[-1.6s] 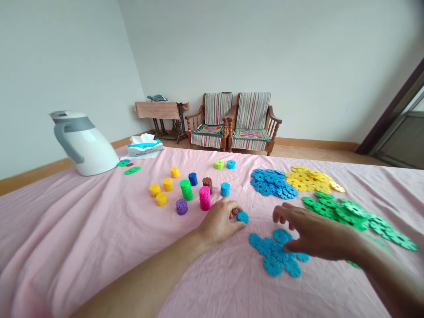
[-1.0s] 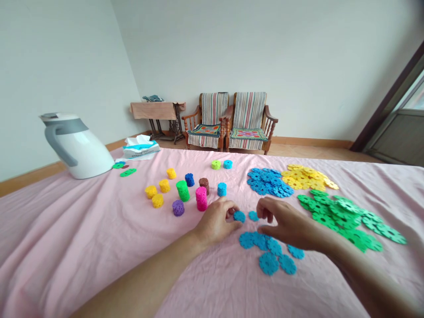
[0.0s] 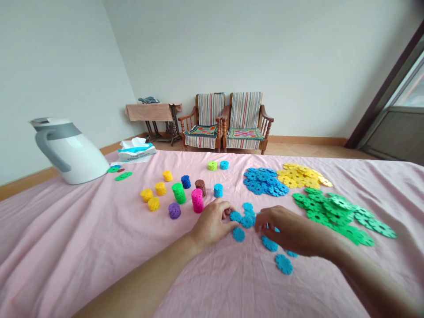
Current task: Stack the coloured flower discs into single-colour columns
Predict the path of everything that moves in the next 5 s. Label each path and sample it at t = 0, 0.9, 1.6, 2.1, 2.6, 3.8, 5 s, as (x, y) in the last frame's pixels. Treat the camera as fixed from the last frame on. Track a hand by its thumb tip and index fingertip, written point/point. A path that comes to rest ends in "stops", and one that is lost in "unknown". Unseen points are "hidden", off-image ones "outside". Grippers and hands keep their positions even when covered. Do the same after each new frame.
right hand: (265, 229)/(259, 238) (253, 260)/(237, 271) (291, 238)/(281, 228) (255, 234)/(241, 238) (251, 219)/(243, 211) (254, 201)/(249, 199) (253, 206)/(254, 204)

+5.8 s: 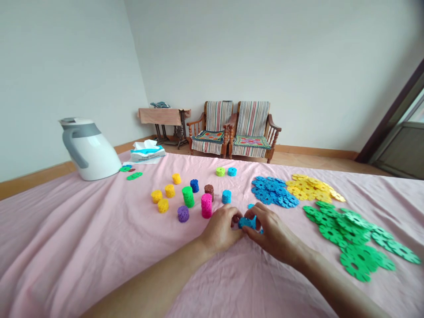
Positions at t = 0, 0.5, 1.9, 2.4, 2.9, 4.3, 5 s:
light blue flower disc: hidden (265, 217) (254, 220) hidden hidden hidden hidden
light blue flower disc: (253, 216) (253, 216) (253, 216) (253, 216) (253, 218) (255, 219) (245, 219)
right hand: (246, 226)/(246, 226) (264, 217)/(264, 216) (254, 222)/(252, 220) (258, 227)/(253, 219) (256, 225)/(254, 220) (257, 222)/(253, 219) (247, 216)/(248, 219)

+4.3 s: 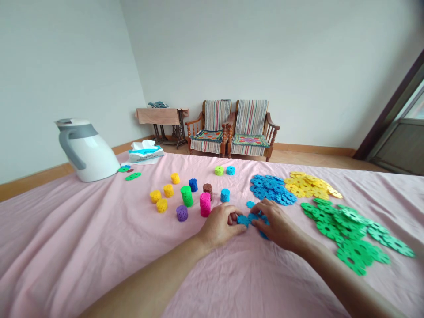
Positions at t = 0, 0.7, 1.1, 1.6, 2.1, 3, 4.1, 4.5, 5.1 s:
light blue flower disc: (253, 216) (243, 217) hidden hidden hidden hidden hidden hidden hidden
light blue flower disc: (253, 221) (253, 221) (253, 221) (252, 221) (248, 212) hidden hidden hidden hidden
right hand: (255, 220)/(252, 217) (245, 214)/(246, 217) (257, 216)/(253, 216) (259, 224)/(252, 218) (252, 212)/(254, 215) (256, 222)/(250, 227) (252, 207)/(253, 207) (253, 208)/(255, 206) (261, 206)/(260, 209)

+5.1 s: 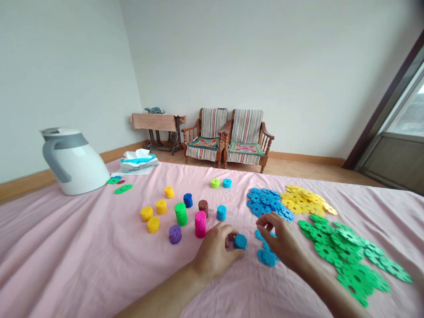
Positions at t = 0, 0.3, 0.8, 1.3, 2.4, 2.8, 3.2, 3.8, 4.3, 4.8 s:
light blue flower disc: (260, 235) (262, 235) (248, 235) hidden hidden hidden hidden hidden hidden hidden
light blue flower disc: hidden hidden hidden (268, 248) (242, 236) hidden hidden hidden hidden hidden
left hand: (241, 254)/(242, 242) (243, 254)/(243, 238) (242, 251)/(243, 241) (242, 253)/(242, 240) (244, 251)/(242, 243) (242, 252)/(242, 239) (244, 247)/(243, 230) (241, 250)/(242, 230) (221, 243)/(233, 231) (215, 221)/(212, 206)
right hand: (260, 227)/(258, 230) (263, 237)/(260, 233) (250, 230)/(253, 235) (259, 228)/(258, 234) (244, 233)/(247, 239) (246, 228)/(248, 235) (257, 225)/(258, 233) (260, 223)/(256, 228) (249, 254)/(237, 225) (242, 246)/(233, 218)

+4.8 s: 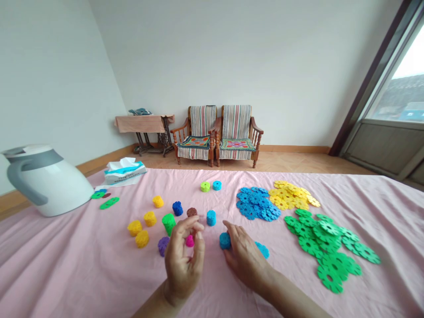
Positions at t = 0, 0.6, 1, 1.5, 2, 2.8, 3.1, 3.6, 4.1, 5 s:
stack of light blue flower discs: (225, 241) (214, 235) stops
light blue flower disc: hidden hidden (261, 250) (261, 248) (256, 233) (214, 227) hidden hidden hidden hidden
light blue flower disc: hidden hidden hidden hidden (256, 248) hidden hidden (256, 248) (240, 236) (213, 229)
left hand: (200, 234)/(196, 220) (202, 234)/(205, 226) (224, 275)/(240, 283) (227, 280)/(243, 290) (232, 287)/(238, 304) (250, 300)/(235, 307) (250, 311)/(232, 311) (240, 295)/(232, 311) (217, 277)/(231, 277) (216, 279)/(228, 279)
right hand: (232, 250)/(222, 224) (224, 240)/(220, 217) (269, 255)/(257, 240) (267, 254)/(262, 250) (256, 237)/(251, 231) (218, 238)/(212, 224) (221, 230)/(217, 219) (264, 255)/(255, 244) (244, 233)/(243, 233) (217, 226)/(218, 229)

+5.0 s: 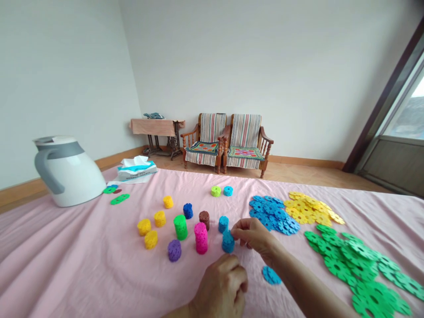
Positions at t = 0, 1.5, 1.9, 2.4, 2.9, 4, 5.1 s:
light blue flower disc: (269, 273) (229, 234) (228, 234) hidden hidden hidden hidden
light blue flower disc: (273, 276) (273, 276) (273, 276) (265, 271) (238, 238) hidden hidden
left hand: (231, 294)/(245, 297) (231, 294)/(244, 297) (231, 294)/(243, 296) (231, 295)/(241, 297) (231, 296)/(242, 301) (213, 259)/(223, 262) (228, 247)/(237, 235)
right hand: (232, 233)/(233, 236) (232, 229)/(233, 232) (232, 229)/(230, 232) (278, 275)/(266, 265) (239, 233)/(243, 235) (248, 250)/(233, 236) (247, 252)/(230, 234)

